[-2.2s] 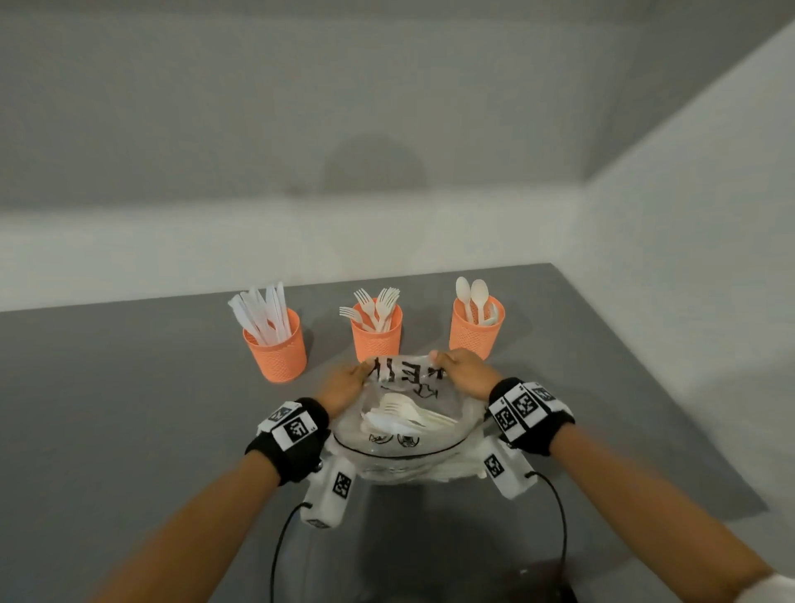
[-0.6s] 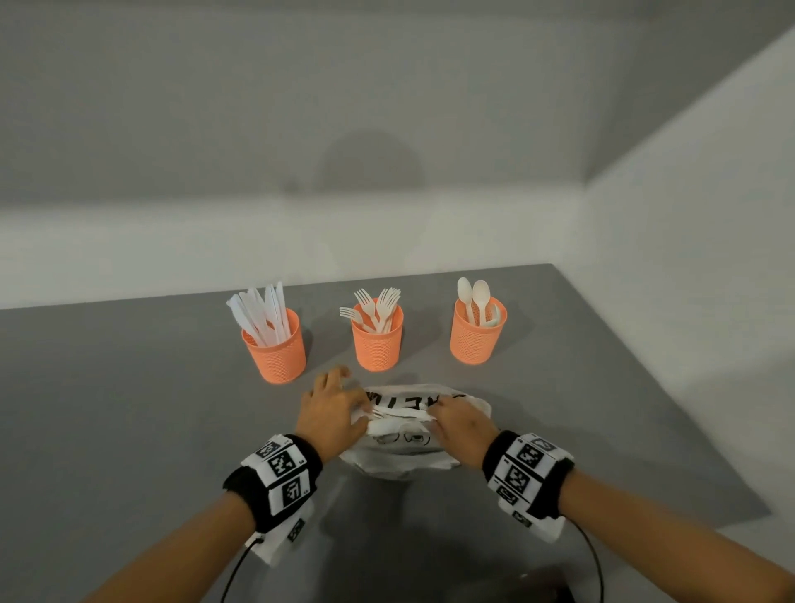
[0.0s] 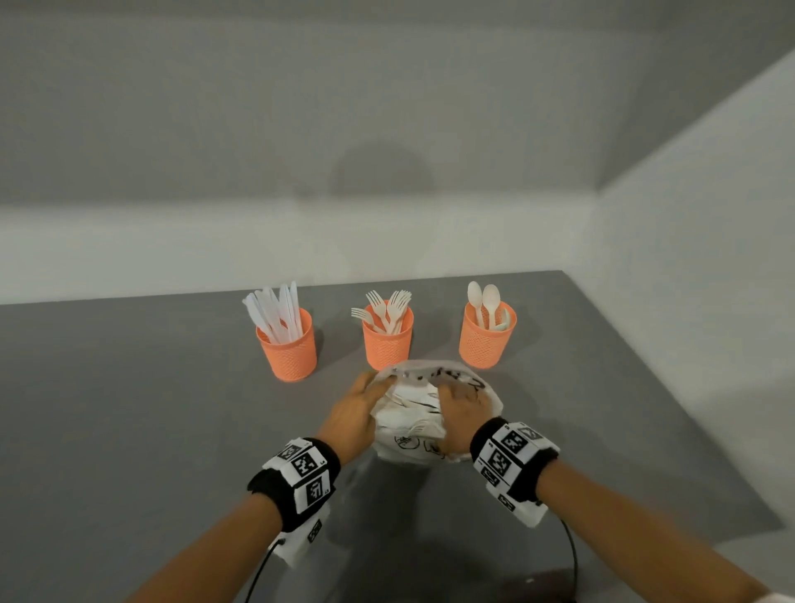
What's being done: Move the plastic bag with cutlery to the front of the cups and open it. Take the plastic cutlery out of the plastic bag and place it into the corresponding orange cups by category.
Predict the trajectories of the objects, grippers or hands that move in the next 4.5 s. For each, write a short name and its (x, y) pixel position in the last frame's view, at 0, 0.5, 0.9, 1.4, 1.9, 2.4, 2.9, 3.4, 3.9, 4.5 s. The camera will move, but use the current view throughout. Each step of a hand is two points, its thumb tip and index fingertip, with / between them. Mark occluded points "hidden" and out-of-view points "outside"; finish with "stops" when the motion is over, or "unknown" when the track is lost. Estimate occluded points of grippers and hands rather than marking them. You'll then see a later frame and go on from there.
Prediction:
printed translucent plastic bag: (422, 413) (411, 429) (415, 432) (423, 435) (427, 433) (456, 389) stops
bunch of mixed white plastic cutlery: (410, 405) (404, 414) (411, 413) (422, 385) (457, 336) (392, 323) (362, 323) (370, 342) (380, 346) (389, 344)
white plastic knives: hidden hidden hidden hidden hidden hidden hidden hidden (355, 319) (349, 335)
left hand: (377, 408)/(396, 374) (353, 411)/(382, 378) (358, 413)/(379, 380) (371, 421)/(377, 381) (406, 424)/(407, 389) (354, 347)/(402, 367) (395, 333)/(385, 330) (381, 309)/(395, 328) (360, 331)/(361, 342) (354, 325)/(358, 331)
right hand: (435, 444)/(437, 374) (421, 449)/(420, 410) (419, 443)/(421, 421) (426, 415)/(413, 394) (422, 329)/(430, 342) (362, 321)/(372, 323) (349, 349)/(353, 325) (346, 352)/(348, 360) (354, 343)/(351, 343) (365, 339)/(359, 343)

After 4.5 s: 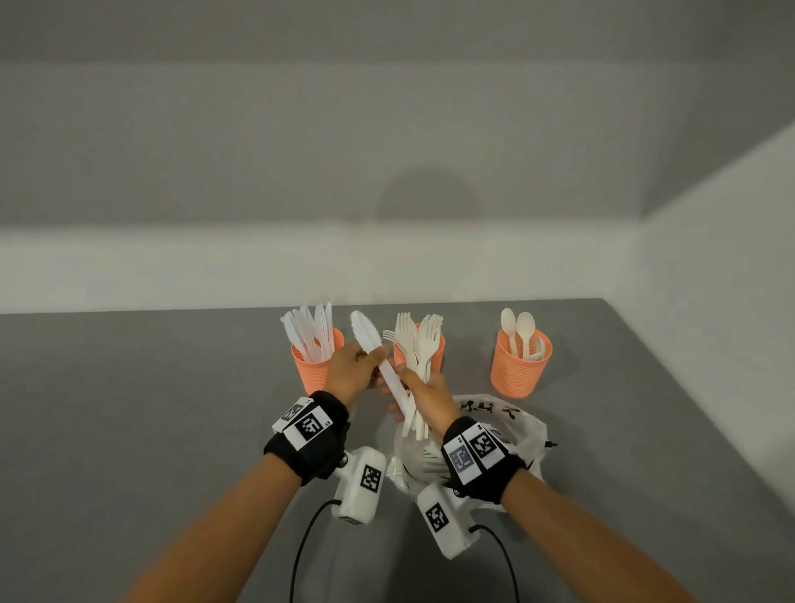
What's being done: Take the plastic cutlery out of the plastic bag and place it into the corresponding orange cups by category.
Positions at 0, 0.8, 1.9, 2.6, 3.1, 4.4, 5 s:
bunch of mixed white plastic cutlery: (419, 370) (416, 361) (405, 372) (423, 375) (423, 365) (421, 389) (411, 367)
white plastic knives: (380, 358) (293, 274) (314, 326) hidden hidden hidden hidden
bunch of white plastic forks: hidden hidden (378, 341) (380, 362) (392, 354) (368, 356) (367, 359)
left hand: (385, 347)/(389, 354) (301, 283)/(275, 237) (383, 344)/(394, 362) (364, 343)/(378, 358) (419, 358)/(407, 337) (410, 341)/(403, 359) (383, 343)/(393, 357)
right hand: (395, 362)/(389, 366) (392, 354)/(389, 360) (383, 361)/(376, 377) (400, 368)/(412, 353) (404, 367)/(404, 355) (412, 349)/(395, 372) (396, 369)/(392, 362)

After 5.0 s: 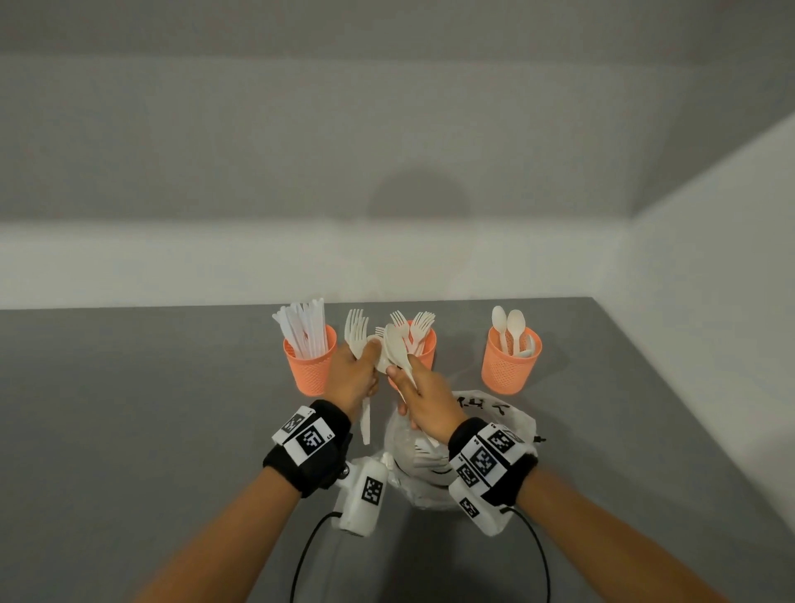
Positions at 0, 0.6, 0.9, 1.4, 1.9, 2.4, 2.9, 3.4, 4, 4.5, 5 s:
bunch of mixed white plastic cutlery: (402, 363) (417, 361) (427, 379) (426, 370) (422, 354) (416, 345) (496, 302) (546, 292) hidden hidden (511, 333)
bunch of white plastic forks: (359, 354) (369, 344) (371, 341) (373, 318) (356, 342) (374, 344) (397, 287) (389, 293) (418, 332) (406, 334) (406, 334)
left hand: (375, 339)/(385, 353) (409, 340)/(407, 338) (414, 344)/(410, 344) (387, 316)/(385, 325) (367, 323)/(385, 335) (415, 330)/(409, 341) (422, 263)/(420, 294) (407, 266)/(414, 293) (419, 312)/(418, 313) (413, 286)/(392, 272) (417, 411)/(414, 410)
right hand: (388, 365)/(383, 358) (393, 364)/(386, 367) (410, 351)/(390, 368) (419, 340)/(402, 362) (411, 345)/(401, 358) (395, 352)/(391, 357) (486, 292)/(482, 285) (539, 283)/(540, 287) (506, 319)/(509, 307) (486, 317)/(478, 317) (461, 467)/(447, 425)

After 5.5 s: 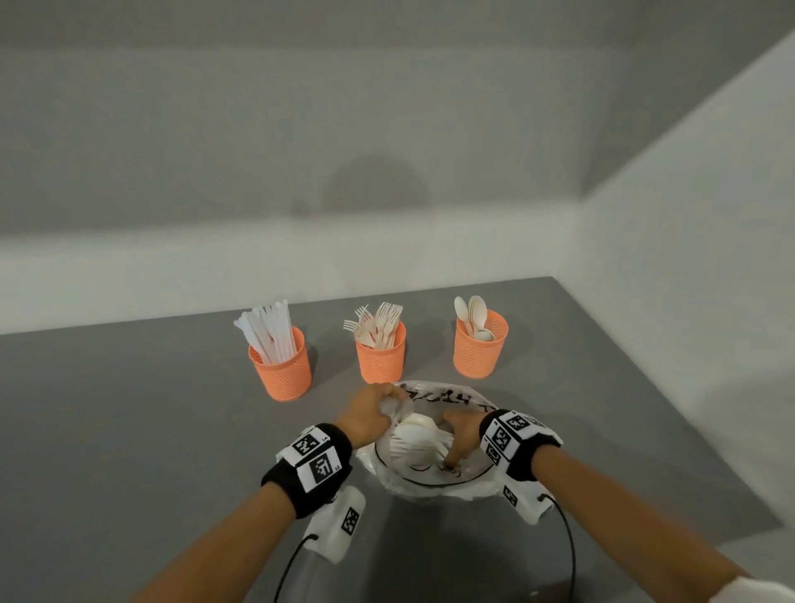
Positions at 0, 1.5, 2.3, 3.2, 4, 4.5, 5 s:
printed translucent plastic bag: (425, 445) (440, 438) (477, 415) stops
bunch of mixed white plastic cutlery: (422, 439) (447, 363) (371, 340) (333, 385) (344, 384) (349, 378) (358, 374)
white plastic knives: hidden hidden hidden hidden (309, 343) (303, 337) (267, 333)
left hand: (383, 415)/(404, 397) (420, 430)/(417, 397) (332, 355)/(376, 378) (325, 337)/(342, 359) (312, 338)/(307, 337) (317, 345)/(310, 351) (266, 312)/(271, 316)
right hand: (442, 467)/(438, 424) (425, 367)/(421, 369) (347, 351)/(356, 348) (311, 395)/(315, 402) (328, 398)/(321, 393) (328, 390)/(326, 386) (339, 391)/(338, 386)

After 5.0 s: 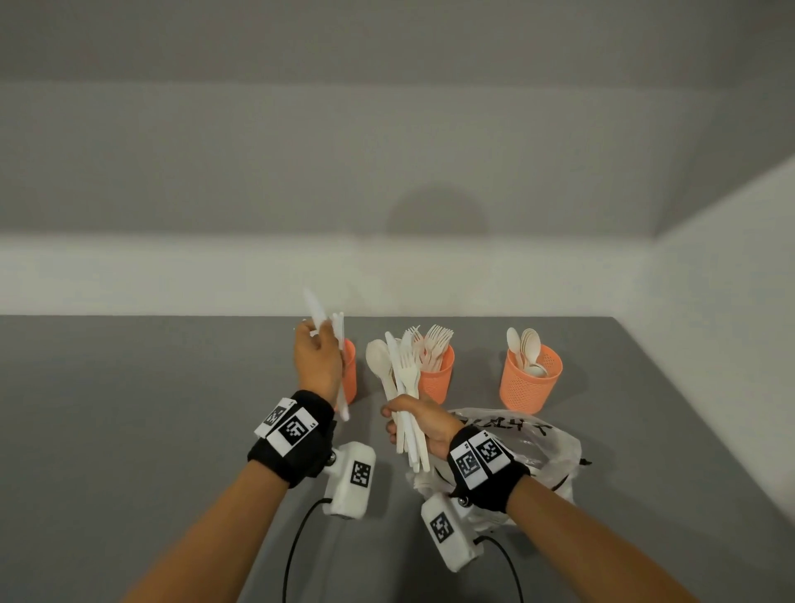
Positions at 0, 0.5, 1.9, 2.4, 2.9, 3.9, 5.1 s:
bunch of mixed white plastic cutlery: (405, 393) (405, 395) (411, 387) (420, 374) (420, 361) (432, 383) (444, 386)
white plastic knives: (327, 342) (363, 368) (364, 380) (285, 317) (319, 328) (324, 341) (324, 341)
left hand: (328, 322)/(331, 326) (377, 352)/(380, 365) (380, 366)/(382, 380) (296, 301)/(305, 329) (331, 315)/(331, 318) (405, 353)/(412, 364) (429, 353)/(428, 368)
right hand: (385, 407)/(385, 402) (383, 384)/(379, 392) (392, 377)/(381, 373) (399, 360)/(392, 360) (404, 351)/(391, 354) (415, 369)/(405, 380) (427, 364)/(415, 385)

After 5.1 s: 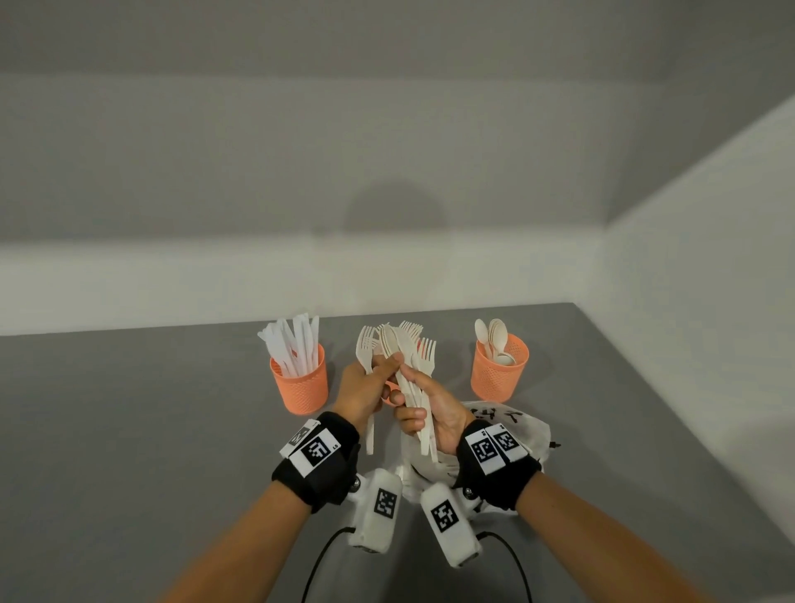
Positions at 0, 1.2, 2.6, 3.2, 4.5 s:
bunch of mixed white plastic cutlery: (415, 383) (409, 376) (412, 374) (417, 397) (455, 373)
bunch of white plastic forks: (366, 367) (358, 367) (361, 368) (391, 357) (415, 342)
left hand: (398, 351)/(399, 366) (383, 354)/(385, 367) (361, 350)/(377, 362) (423, 360)/(411, 362) (442, 331)/(442, 345)
right hand: (397, 362)/(386, 385) (391, 378)/(387, 381) (401, 364)/(390, 361) (402, 378)/(400, 398) (447, 346)/(429, 347)

